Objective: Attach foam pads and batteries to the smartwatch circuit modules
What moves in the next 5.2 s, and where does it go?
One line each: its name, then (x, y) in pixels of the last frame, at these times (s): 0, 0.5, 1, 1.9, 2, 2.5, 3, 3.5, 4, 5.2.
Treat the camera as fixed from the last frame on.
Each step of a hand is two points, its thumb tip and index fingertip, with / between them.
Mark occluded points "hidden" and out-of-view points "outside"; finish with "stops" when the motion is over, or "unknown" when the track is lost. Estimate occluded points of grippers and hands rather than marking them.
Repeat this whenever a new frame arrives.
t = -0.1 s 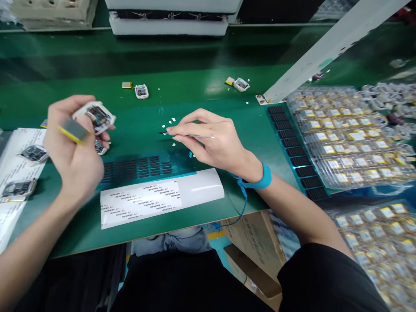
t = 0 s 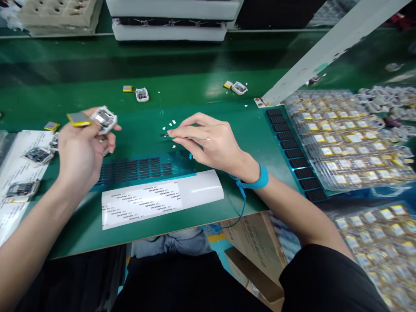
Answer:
metal tweezers: (190, 138) (176, 155) (186, 191) (185, 189) (184, 189) (182, 193) (181, 197) (184, 190) (180, 180) (177, 156)
white smartwatch module with battery: (103, 120) (130, 138) (133, 147) (132, 150) (132, 151) (134, 152) (133, 153) (129, 148) (122, 136) (59, 104)
white smartwatch module with battery: (142, 94) (142, 94) (142, 94) (142, 94) (142, 94) (142, 94) (142, 94) (142, 94) (142, 94) (143, 147)
left hand: (133, 117)/(137, 113) (162, 134)/(161, 135) (171, 143)/(162, 148) (173, 145)/(165, 151) (173, 145)/(165, 151) (174, 148)/(168, 151) (174, 148)/(165, 157) (174, 144)/(166, 140) (170, 139)/(155, 125) (181, 139)/(178, 130)
right hand: (202, 138)/(196, 134) (198, 160)/(190, 155) (189, 173)/(182, 168) (190, 173)/(181, 169) (189, 173)/(182, 169) (189, 177)/(182, 172) (189, 180)/(181, 175) (191, 174)/(180, 168) (191, 168)/(184, 159) (206, 149)/(203, 153)

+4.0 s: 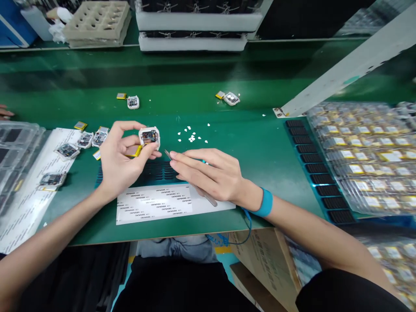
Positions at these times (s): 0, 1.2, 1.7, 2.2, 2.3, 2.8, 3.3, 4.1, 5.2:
metal tweezers: (194, 183) (192, 159) (189, 188) (190, 181) (190, 181) (191, 184) (186, 182) (186, 186) (188, 163)
white smartwatch module with battery: (150, 138) (102, 108) stops
white smartwatch module with battery: (133, 102) (166, 149) (168, 168) (166, 172) (166, 174) (168, 178) (168, 175) (167, 172) (174, 175)
left hand: (187, 143)/(175, 129) (198, 144)/(195, 135) (199, 169)/(199, 160) (201, 169)/(200, 166) (205, 171)/(202, 169) (207, 173)/(203, 174) (204, 173)/(196, 166) (201, 173)/(193, 165) (199, 180)/(193, 178)
right hand: (205, 171)/(199, 162) (222, 155)/(217, 159) (204, 169)/(207, 166) (219, 163)/(202, 166) (215, 165)/(203, 166) (221, 160)/(210, 156) (215, 164)/(203, 162) (214, 168)/(203, 164) (199, 178)/(207, 176)

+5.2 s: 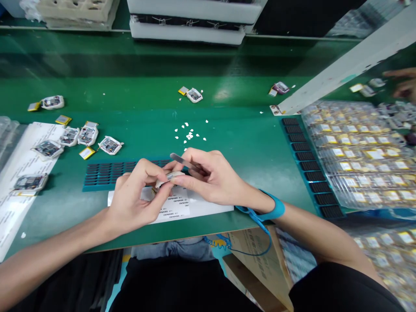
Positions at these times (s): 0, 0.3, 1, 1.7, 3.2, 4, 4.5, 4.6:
metal tweezers: (185, 163) (207, 165) (198, 155) (207, 144) (209, 142) (201, 151) (197, 171) (195, 178)
white smartwatch module with battery: (171, 179) (173, 188) (170, 203) (170, 199) (179, 178) (159, 153) (175, 176) (175, 177)
left hand: (197, 181)/(191, 179) (201, 188)/(198, 182) (201, 198)/(208, 198) (201, 195)/(207, 194) (202, 182)/(202, 168) (185, 152)/(186, 145) (196, 178)/(201, 176) (197, 178)/(201, 176)
right hand: (197, 180)/(206, 177) (212, 170)/(213, 178) (213, 160)/(217, 171) (224, 143)/(220, 156) (221, 148)/(217, 155) (215, 158)/(215, 160) (212, 169)/(212, 169) (214, 166)/(215, 168)

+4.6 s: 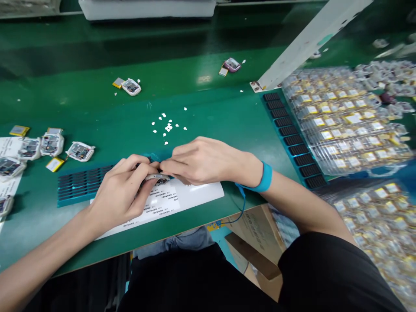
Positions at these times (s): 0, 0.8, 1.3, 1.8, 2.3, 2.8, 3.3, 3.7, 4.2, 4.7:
metal tweezers: (179, 177) (186, 186) (179, 205) (182, 210) (185, 205) (185, 198) (175, 187) (170, 193) (156, 190) (167, 174)
white smartwatch module with battery: (157, 179) (123, 152) (122, 157) (127, 161) (126, 158) (122, 155) (50, 104) (31, 110) (2, 118) (2, 118)
white smartwatch module with battery: (131, 87) (131, 87) (131, 87) (131, 87) (131, 87) (131, 87) (131, 87) (82, 96) (81, 103) (138, 185)
left hand: (181, 176)/(186, 174) (152, 139)/(149, 148) (157, 151)/(142, 159) (161, 156)/(144, 166) (162, 151)/(152, 134) (168, 154)/(153, 139) (104, 95)/(94, 92) (131, 91)/(133, 89) (139, 89)/(136, 96) (182, 165)/(180, 147)
right hand: (196, 162)/(199, 162) (191, 170)/(176, 160) (183, 185)/(171, 173) (185, 187)/(174, 180) (185, 189)/(171, 176) (186, 182)/(173, 167) (181, 171)/(174, 155) (178, 179)/(172, 166) (187, 166)/(182, 170) (182, 170)/(183, 166)

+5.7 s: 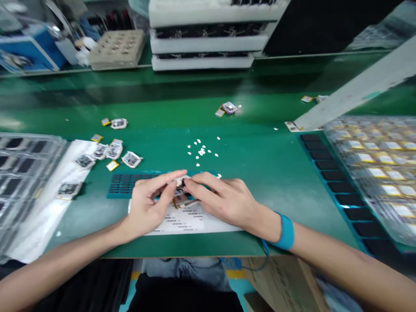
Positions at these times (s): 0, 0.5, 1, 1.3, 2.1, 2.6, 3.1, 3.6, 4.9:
metal tweezers: (190, 204) (199, 204) (207, 196) (198, 191) (194, 202) (218, 171) (194, 196) (190, 205) (231, 157)
white smartwatch module with battery: (180, 185) (173, 193) (186, 209) (177, 193) (180, 193) (178, 187) (180, 187) (183, 188) (194, 210)
left hand: (205, 180)/(216, 171) (202, 178)/(215, 176) (215, 186)/(222, 191) (210, 177)/(215, 182) (209, 182)/(212, 190) (208, 175)/(209, 179) (207, 178)/(201, 180) (211, 187)/(201, 187) (222, 209)/(223, 209)
right hand: (226, 184)/(214, 182) (228, 182)/(213, 182) (229, 178)/(221, 174) (224, 176)/(217, 177) (225, 185)/(212, 180) (248, 149)/(228, 139) (224, 180)/(217, 177) (227, 188)/(213, 175) (244, 146)/(239, 177)

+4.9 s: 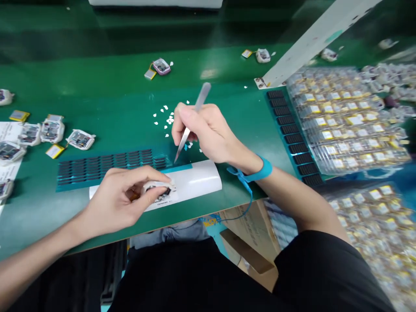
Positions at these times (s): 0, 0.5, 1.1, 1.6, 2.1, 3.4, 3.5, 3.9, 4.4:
metal tweezers: (192, 122) (180, 147) (182, 132) (180, 132) (180, 131) (190, 157) (194, 149) (183, 160) (179, 186)
white smartwatch module with battery: (159, 192) (160, 181) (157, 173) (158, 171) (157, 172) hidden hidden (87, 120) (115, 141)
left hand: (193, 183)/(195, 183) (193, 175)/(192, 173) (189, 178)/(193, 159) (187, 177)/(190, 154) (184, 172)/(190, 155) (181, 173)/(190, 172) (182, 177)/(193, 175) (129, 118)/(127, 125) (156, 138)/(149, 138)
right hand: (203, 103)/(206, 145) (191, 153)/(200, 167) (191, 130)/(193, 147) (187, 133)/(191, 146) (185, 135)/(189, 149) (198, 151)/(201, 156) (199, 147)/(197, 148) (199, 143)/(184, 138) (189, 168)/(177, 160)

